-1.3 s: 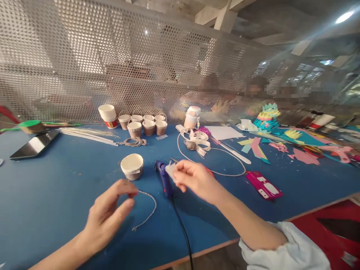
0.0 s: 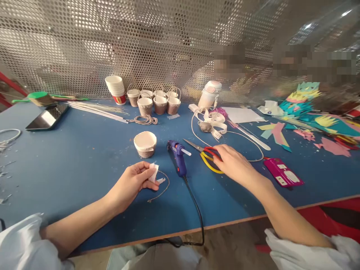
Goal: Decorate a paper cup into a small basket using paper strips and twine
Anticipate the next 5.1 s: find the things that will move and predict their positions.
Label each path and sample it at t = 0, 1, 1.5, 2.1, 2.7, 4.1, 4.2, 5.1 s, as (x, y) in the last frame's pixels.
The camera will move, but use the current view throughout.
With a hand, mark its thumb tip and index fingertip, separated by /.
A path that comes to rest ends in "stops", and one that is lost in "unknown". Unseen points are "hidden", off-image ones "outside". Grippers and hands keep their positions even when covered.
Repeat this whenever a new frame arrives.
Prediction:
scissors with red and yellow handles: (207, 154) (205, 181) (203, 206) (199, 206) stops
white paper strip: (155, 175) (159, 180) (158, 184) (159, 186) (158, 189) (160, 194) stops
left hand: (158, 166)/(154, 173) (164, 173)/(159, 180) (164, 177)/(160, 183) (165, 178)/(161, 185) (165, 180)/(159, 187) (166, 184)/(158, 192) (166, 184)/(158, 191) (166, 186)/(158, 195)

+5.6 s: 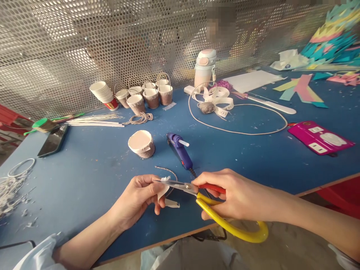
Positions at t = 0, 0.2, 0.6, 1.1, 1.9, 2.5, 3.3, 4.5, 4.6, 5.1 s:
scissors with red and yellow handles: (209, 200) (207, 202) (206, 203) (205, 203) (202, 204) (203, 199) (209, 185) (214, 183) (213, 183) (199, 181)
white paper strip: (165, 193) (164, 193) (164, 195) (163, 195) (164, 197) (163, 194) (144, 189) hidden hidden (113, 161)
left hand: (168, 183)/(164, 192) (167, 183)/(164, 192) (167, 185)/(165, 193) (168, 185)/(162, 194) (167, 186)/(164, 196) (167, 183)/(163, 194) (148, 164)/(149, 171) (16, 179)/outside (32, 174)/outside (135, 161)/(131, 156)
right hand: (199, 219)/(194, 195) (198, 220)/(193, 196) (196, 222)/(193, 199) (195, 222)/(191, 197) (192, 222)/(190, 197) (192, 213)/(190, 192) (195, 194)/(193, 180) (204, 195)/(199, 177) (203, 195)/(198, 177) (187, 199)/(179, 174)

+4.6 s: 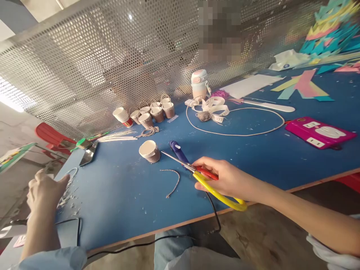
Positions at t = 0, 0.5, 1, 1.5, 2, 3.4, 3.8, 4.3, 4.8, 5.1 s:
scissors with red and yellow handles: (203, 177) (189, 174) (172, 170) (175, 172) (178, 171) (185, 185) stops
white paper strip: hidden (128, 162) (159, 178) (168, 180) (168, 179) (153, 168) (155, 170) stops
left hand: (79, 175)/(63, 181) (143, 162)/(140, 159) (164, 174)/(164, 179) (171, 184)/(169, 190) (169, 183)/(163, 188) (154, 166)/(154, 173) (157, 167)/(156, 173) (156, 168)/(156, 174) stops
right hand: (193, 186)/(192, 174) (177, 186)/(175, 171) (167, 179)/(162, 162) (169, 181)/(166, 164) (172, 178)/(169, 164) (173, 194)/(176, 179) (171, 194)/(177, 181) (170, 194)/(177, 183) (170, 195)/(182, 188) (169, 195)/(184, 188)

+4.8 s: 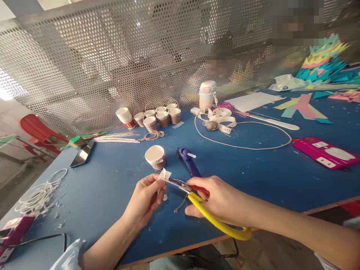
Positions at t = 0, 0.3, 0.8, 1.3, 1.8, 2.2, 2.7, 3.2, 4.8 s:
scissors with red and yellow handles: (200, 201) (200, 201) (199, 202) (200, 203) (199, 205) (199, 205) (200, 205) (201, 206) (206, 148)
white paper strip: (164, 180) (164, 180) (164, 181) (165, 182) (166, 183) (166, 184) (167, 184) (163, 183) (131, 162)
left hand: (167, 177)/(163, 186) (167, 177)/(163, 187) (167, 177)/(163, 188) (168, 178)/(163, 189) (170, 180)/(164, 189) (171, 182)/(164, 191) (171, 182)/(164, 192) (171, 184)/(164, 190) (134, 156)/(134, 156)
right hand: (184, 212)/(197, 203) (184, 212)/(199, 203) (185, 213)/(197, 203) (185, 212)/(199, 206) (185, 214)/(199, 206) (185, 214)/(199, 208) (186, 215)/(202, 207) (189, 215)/(203, 208) (208, 150)/(203, 141)

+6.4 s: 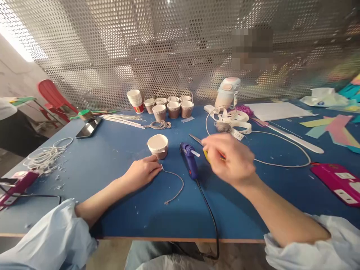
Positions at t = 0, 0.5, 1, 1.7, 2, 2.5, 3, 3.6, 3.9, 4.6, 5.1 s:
scissors with red and yellow handles: (204, 148) (204, 148) (204, 148) (204, 148) (204, 148) (217, 153) (221, 201) (192, 202) (190, 201) (192, 201) (193, 201)
small white paper piece: (161, 167) (167, 174) (170, 176) (167, 176) (163, 169) (164, 167) (164, 172) (161, 172) (161, 171) (161, 173) (162, 174)
left hand: (161, 168)/(164, 172) (168, 169)/(167, 176) (172, 174)/(168, 178) (167, 172)/(170, 175) (164, 167)/(165, 165) (167, 167)/(166, 163) (169, 170)/(164, 166) (166, 172)/(159, 160) stops
right hand: (211, 147)/(202, 144) (170, 173)/(170, 171) (172, 171)/(171, 173) (170, 176)/(170, 167) (204, 176)/(205, 182) (221, 160)/(222, 151) (213, 215)/(207, 191) (186, 214)/(187, 197) (184, 213)/(183, 198) stops

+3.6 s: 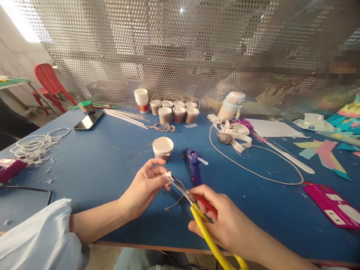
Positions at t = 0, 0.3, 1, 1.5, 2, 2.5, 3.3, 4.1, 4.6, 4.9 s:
scissors with red and yellow handles: (201, 211) (200, 211) (200, 210) (200, 210) (200, 211) (200, 214) (202, 216) (205, 219) (203, 219) (208, 223)
small white paper piece: (168, 176) (167, 175) (167, 178) (168, 179) (168, 180) (169, 184) (168, 187) stops
left hand: (173, 177)/(165, 163) (173, 177)/(165, 163) (173, 177)/(165, 163) (173, 179)/(166, 164) (174, 178)/(167, 164) (175, 181)/(168, 165) (176, 183)/(168, 166) stops
right hand: (190, 223)/(190, 205) (188, 222)/(187, 206) (185, 218)/(184, 206) (186, 219)/(185, 205) (185, 219)/(186, 204) (185, 224)/(187, 209) (185, 224)/(187, 212) (188, 230)/(188, 211) (188, 227)/(187, 209) (190, 229)/(191, 208)

